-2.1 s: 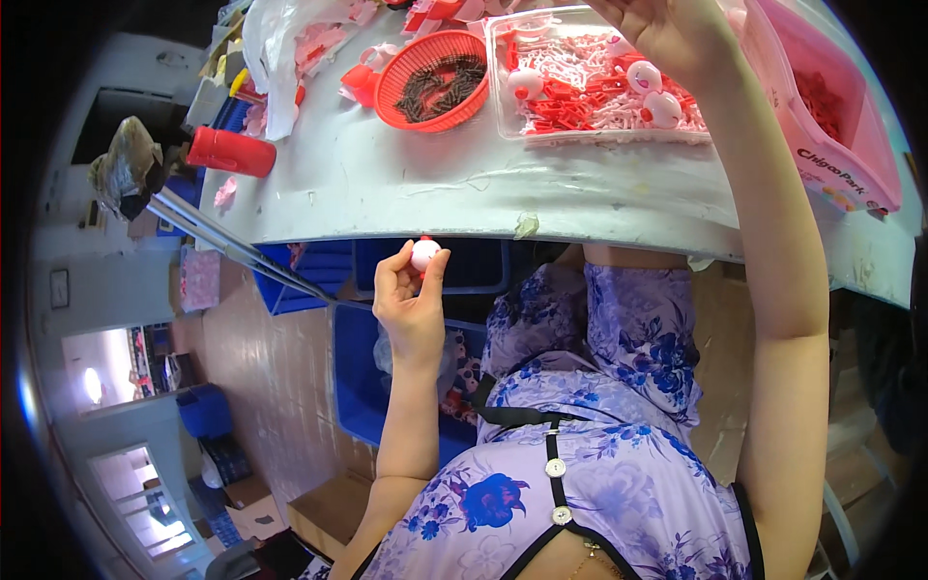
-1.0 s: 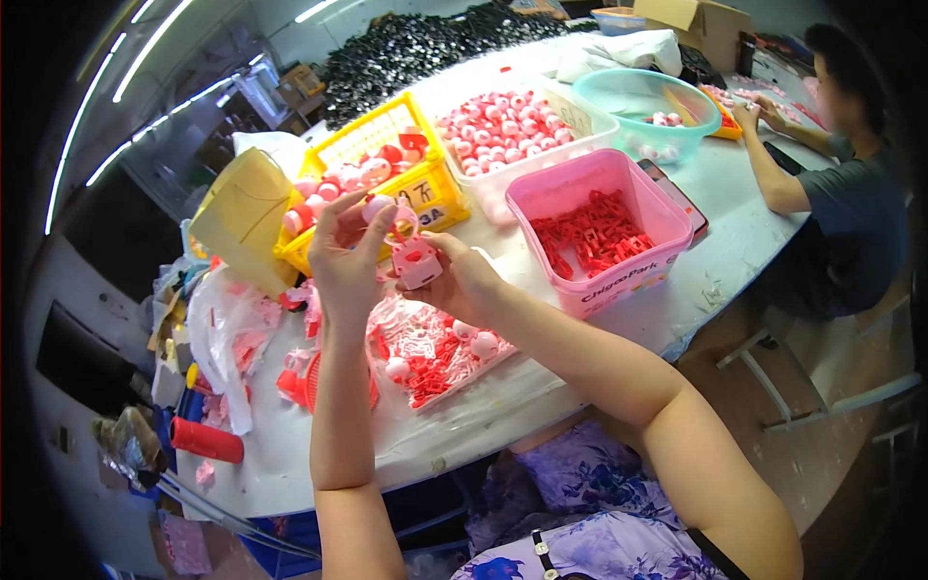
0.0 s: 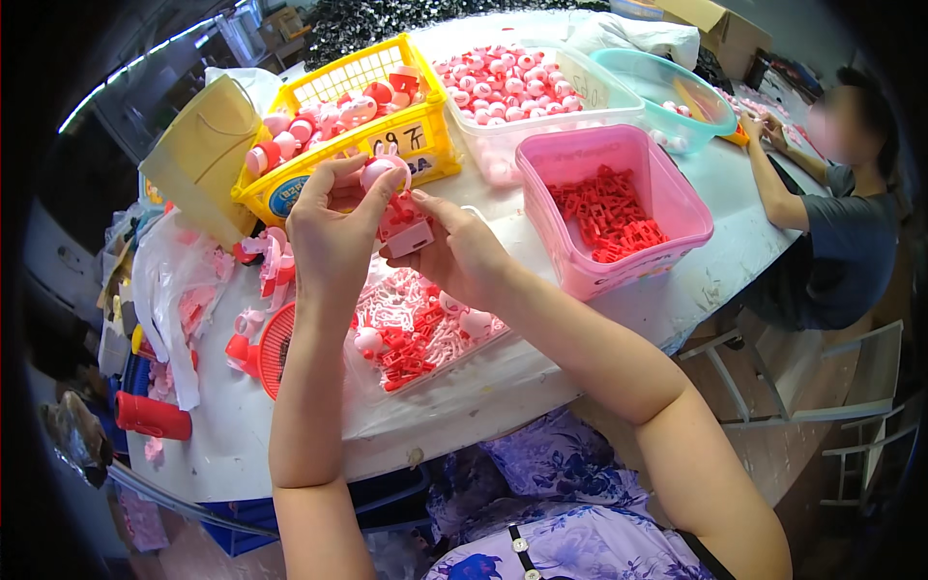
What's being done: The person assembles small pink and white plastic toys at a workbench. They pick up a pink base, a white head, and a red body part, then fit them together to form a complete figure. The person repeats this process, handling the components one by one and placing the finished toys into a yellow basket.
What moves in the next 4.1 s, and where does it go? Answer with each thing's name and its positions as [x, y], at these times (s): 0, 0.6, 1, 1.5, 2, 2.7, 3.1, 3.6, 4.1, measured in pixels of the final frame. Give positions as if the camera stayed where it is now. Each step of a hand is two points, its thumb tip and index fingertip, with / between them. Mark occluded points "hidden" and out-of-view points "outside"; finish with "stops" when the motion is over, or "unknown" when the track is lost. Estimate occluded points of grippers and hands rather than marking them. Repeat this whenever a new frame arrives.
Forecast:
round pale pink toy head: [383, 175] [380, 181] [382, 184] [377, 185] [385, 183] [396, 164] [406, 164] [401, 162] [412, 165]
pink toy body shell with red insert: [405, 228] [403, 232] [404, 236] [404, 235] [407, 233] [403, 214] [413, 212] stops
left hand: [392, 174]/[371, 165] [391, 177]/[367, 169] [394, 181]/[371, 173] [390, 180]/[367, 172] [398, 183]/[373, 171] [385, 177]/[381, 154] [400, 198]/[394, 180] [398, 202]/[398, 196] [402, 203]/[402, 193]
right hand: [421, 187]/[385, 197] [416, 194]/[380, 203] [417, 197]/[383, 203] [417, 196]/[383, 206] [420, 195]/[384, 201] [426, 179]/[389, 181] [432, 178]/[399, 184] [437, 181]/[404, 192] [435, 181]/[407, 190]

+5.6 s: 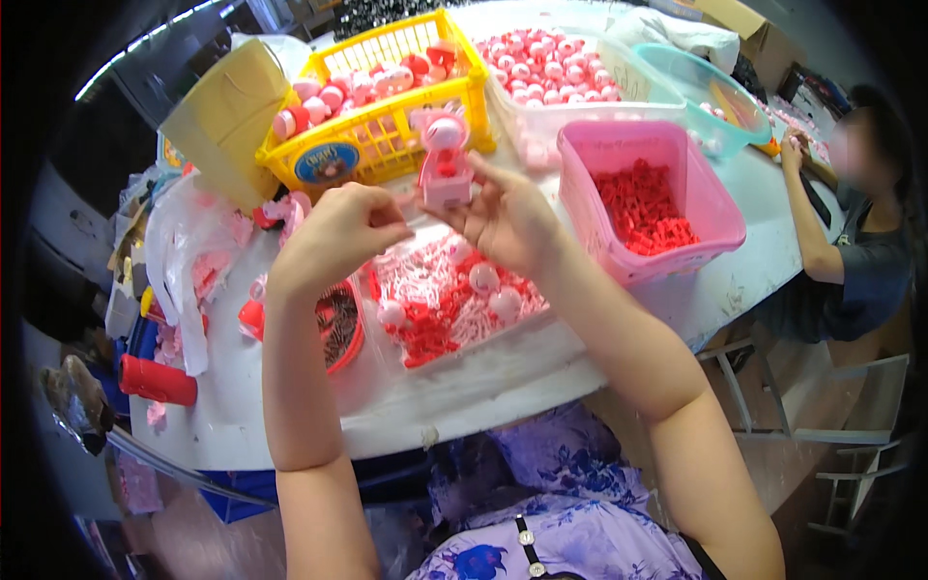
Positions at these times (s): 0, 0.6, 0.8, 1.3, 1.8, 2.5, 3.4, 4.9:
round pale pink toy head: [444, 133] [467, 132] [463, 135] [438, 147] [445, 138] [445, 131] [469, 122] [418, 169]
pink toy body shell with red insert: [447, 178] [462, 173] [459, 176] [441, 192] [449, 180] [452, 172] [466, 162] [425, 210]
small pale pink toy arm: hidden hidden hidden [408, 177] [424, 155] [428, 149] [438, 142] hidden
left hand: [407, 234]/[396, 228] [427, 290]/[422, 280] [416, 276]/[416, 271] [393, 187]/[396, 184] [417, 168]/[419, 151] [414, 171]/[424, 150] [440, 312]/[433, 298] [394, 192]/[398, 186]
right hand: [475, 151]/[440, 158] [488, 151]/[461, 149] [488, 153]/[459, 153] [467, 164]/[436, 174] [477, 153]/[443, 158] [488, 142]/[446, 150] [500, 138]/[468, 138] [451, 179]/[426, 189]

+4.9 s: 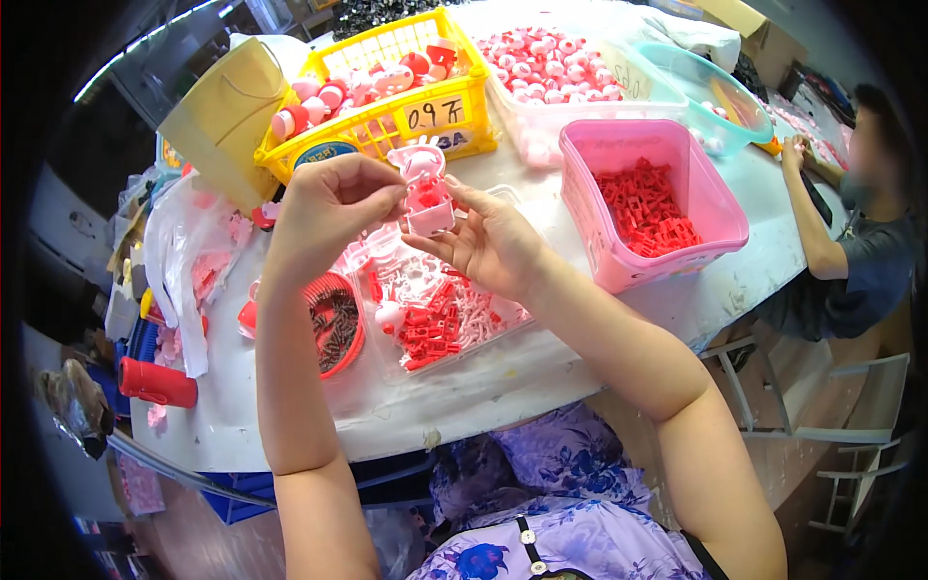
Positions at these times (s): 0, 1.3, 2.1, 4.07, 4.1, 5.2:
round pale pink toy head: [420, 165] [432, 152] [424, 152] [428, 138] [435, 137] [467, 130]
pink toy body shell with red insert: [428, 207] [433, 201] [429, 204] [422, 181] [428, 179] [457, 167]
small pale pink toy arm: hidden hidden hidden [400, 163] [406, 160] [437, 149]
small pale pink toy arm: [412, 183] hidden [453, 166] [449, 155] [455, 154] [489, 146]
left hand: [396, 189]/[401, 183] [423, 176]/[423, 164] [431, 178]/[432, 163] [357, 170]/[351, 189] [352, 177]/[342, 204] [259, 258]/[270, 254]
right hand: [454, 175]/[428, 185] [459, 173]/[424, 177] [457, 170]/[420, 175] [455, 160]/[428, 161] [454, 158]/[428, 159] [476, 148]/[444, 143]

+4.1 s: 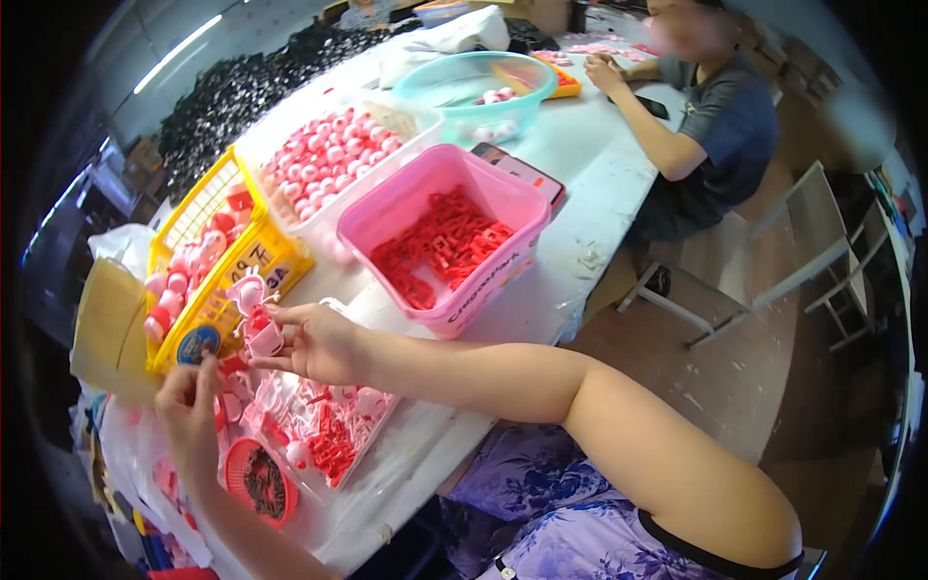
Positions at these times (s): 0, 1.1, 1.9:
round pale pink toy head: [249, 294] [271, 272] [262, 287]
pink toy body shell with red insert: [262, 332] [280, 307] [271, 321]
small pale pink toy arm: [239, 326] [258, 302] hidden
small pale pink toy arm: [271, 299] [294, 275] hidden
left hand: [208, 363]/[215, 385] [163, 473]/[166, 468] [264, 508]/[247, 497]
right hand: [271, 304]/[255, 315] [283, 284]/[261, 293] [278, 295]/[265, 303]

